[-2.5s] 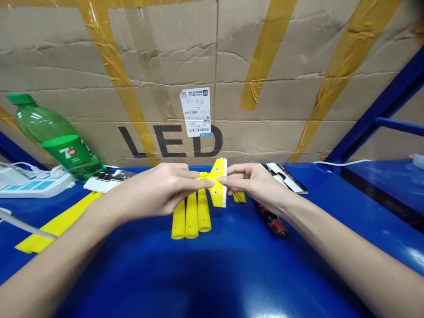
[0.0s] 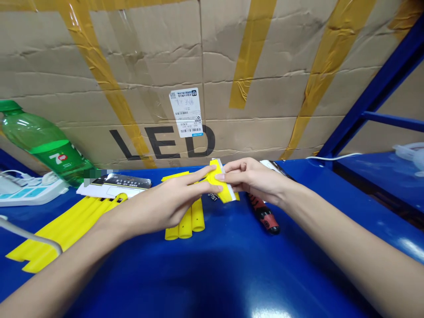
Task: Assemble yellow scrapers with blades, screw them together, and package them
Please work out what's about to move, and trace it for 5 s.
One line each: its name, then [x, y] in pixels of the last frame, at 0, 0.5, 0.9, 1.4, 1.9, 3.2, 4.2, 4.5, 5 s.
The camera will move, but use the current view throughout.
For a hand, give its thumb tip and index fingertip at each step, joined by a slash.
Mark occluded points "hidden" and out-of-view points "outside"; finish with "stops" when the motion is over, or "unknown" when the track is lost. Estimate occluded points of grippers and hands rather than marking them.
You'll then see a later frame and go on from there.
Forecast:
yellow scraper with blade: [197, 186] [175, 209] [165, 214] [166, 215] [166, 214] [165, 214] [163, 210] [164, 211] [166, 215]
small silver screw: hidden hidden hidden [216, 185] [213, 179] [206, 187] [196, 178] [195, 180] [197, 182]
left hand: [191, 197]/[221, 192] [194, 185]/[194, 167] [182, 191]/[183, 170] [181, 192]/[183, 172] [181, 196]/[188, 176] [180, 198]/[187, 178] [177, 188]/[178, 170] [178, 189]/[178, 172] [181, 192]/[181, 175]
right hand: [214, 180]/[216, 181] [228, 190]/[223, 190] [227, 199]/[219, 201] [218, 184]/[213, 183] [213, 180]/[214, 177] [202, 188]/[206, 172] [217, 181]/[215, 180] [219, 191]/[213, 193] [224, 193]/[225, 199]

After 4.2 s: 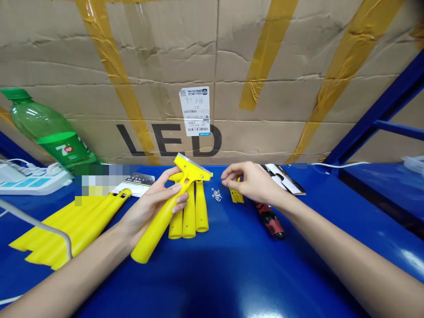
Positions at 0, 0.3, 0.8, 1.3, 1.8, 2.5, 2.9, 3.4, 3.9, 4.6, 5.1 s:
yellow scraper with blade: [169, 208] [169, 209] [171, 213] [175, 217] [175, 225] [176, 226] [176, 226] [177, 229] [179, 231] [180, 225] [193, 223]
red and black screwdriver: [268, 217] [268, 217] [268, 217] [268, 217] [268, 217] [268, 217] [268, 217] [268, 217] [268, 217] [268, 217] [283, 203]
small silver screw: [203, 178] [201, 179] [204, 181] [210, 185] hidden hidden hidden [220, 198] [223, 199] [219, 187] [231, 188]
small silver screw: hidden hidden hidden [215, 184] [205, 184] [204, 184] [204, 185] [208, 186] [209, 186] [203, 177] [214, 175]
left hand: [184, 187]/[185, 168] [184, 188]/[184, 170] [187, 191]/[187, 174] [193, 194]/[192, 178] [200, 201]/[201, 185] [200, 201]/[201, 186] [201, 200]/[202, 186] [202, 206]/[205, 187] [203, 207]/[208, 186] [200, 198]/[199, 179] [213, 198]/[208, 178]
right hand: [222, 181]/[220, 181] [224, 192]/[217, 194] [229, 194]/[229, 200] [215, 185]/[216, 189] [208, 185]/[207, 188] [210, 184]/[204, 186] [208, 186]/[204, 189] [206, 187]/[213, 181] [208, 190]/[214, 179] [249, 190]/[262, 189] [268, 190]/[274, 188]

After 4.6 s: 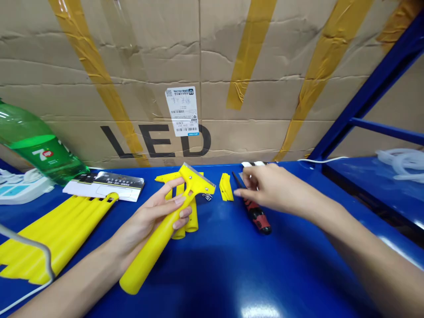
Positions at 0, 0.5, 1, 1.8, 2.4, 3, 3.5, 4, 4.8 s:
yellow scraper with blade: [167, 227] [181, 224] [156, 219] [159, 225] [170, 230] [173, 235] [166, 235] [163, 235] [161, 236]
red and black screwdriver: [254, 211] [265, 200] [249, 185] [248, 182] [252, 184] [253, 182] [249, 186] stops
small silver screw: [207, 187] [218, 187] hidden hidden hidden hidden hidden hidden hidden
small silver screw: [190, 178] [202, 175] [175, 171] hidden hidden hidden hidden hidden hidden
left hand: [187, 199]/[187, 179] [200, 198]/[196, 178] [173, 193]/[174, 172] [182, 194]/[179, 178] [197, 199]/[182, 183] [202, 200]/[183, 188] [197, 200]/[176, 187] [194, 198]/[175, 186] [192, 197]/[173, 185]
right hand: [237, 189]/[249, 187] [254, 187]/[260, 185] [247, 184]/[249, 180] [248, 187]/[251, 178] [258, 170]/[256, 175] [258, 170]/[258, 179] [254, 175]/[253, 178] [252, 186]/[253, 178] [252, 183]/[251, 178]

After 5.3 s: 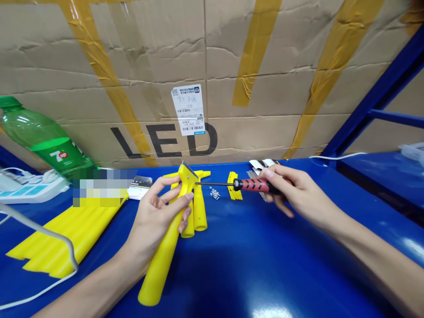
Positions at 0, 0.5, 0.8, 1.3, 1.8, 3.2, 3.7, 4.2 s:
yellow scraper with blade: [170, 232] [171, 236] [168, 231] [170, 235] [173, 236] [171, 236] [167, 237] [167, 240]
red and black screwdriver: [257, 185] [260, 186] [256, 184] [259, 184] [260, 186] [258, 186] [268, 178] [264, 179]
right hand: [262, 172]/[260, 182] [262, 171]/[263, 186] [258, 183]/[258, 181] [262, 174]/[264, 183] [265, 169]/[262, 181] [254, 182]/[255, 183] [274, 173]/[271, 172] [268, 176]/[267, 174]

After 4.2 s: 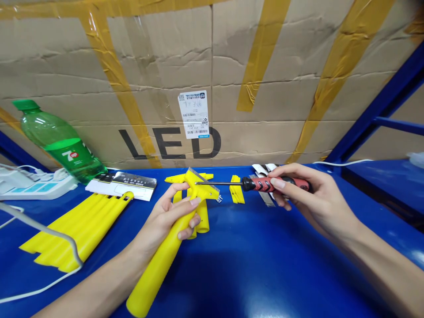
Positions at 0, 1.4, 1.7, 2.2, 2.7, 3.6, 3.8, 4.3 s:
yellow scraper with blade: [171, 240] [177, 234] [177, 235] [173, 229] [176, 235] [173, 232] [175, 234] [173, 231]
red and black screwdriver: [266, 184] [264, 186] [265, 184] [258, 182] [265, 186] [260, 182] [262, 185] [258, 182]
right hand: [271, 181]/[270, 179] [277, 169]/[267, 180] [282, 168]/[271, 178] [272, 181]/[267, 174] [281, 170]/[271, 179] [273, 183]/[269, 173] [280, 171]/[269, 176] [272, 183]/[269, 170]

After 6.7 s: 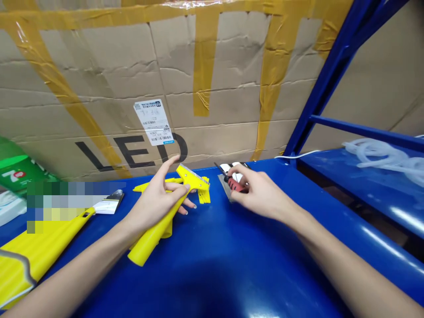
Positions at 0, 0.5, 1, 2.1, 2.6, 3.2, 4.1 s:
yellow scraper with blade: [166, 215] [183, 213] [191, 213] [162, 183] [183, 182] [189, 182] [189, 191]
red and black screwdriver: [233, 183] [219, 213] stops
black and white packaging card: hidden [239, 168] [249, 171] [201, 192] [209, 187] [222, 178] [212, 202]
left hand: [196, 185]/[181, 157] [201, 181]/[204, 182] [199, 177]/[203, 173] [162, 180]/[151, 156] [170, 179]/[163, 158] [162, 175]/[166, 169] [165, 174]/[168, 170]
right hand: [236, 192]/[229, 180] [228, 180]/[229, 177] [261, 182]/[254, 178] [196, 194]/[218, 184] [202, 197]/[206, 181] [215, 195]/[213, 173] [209, 205]/[211, 207]

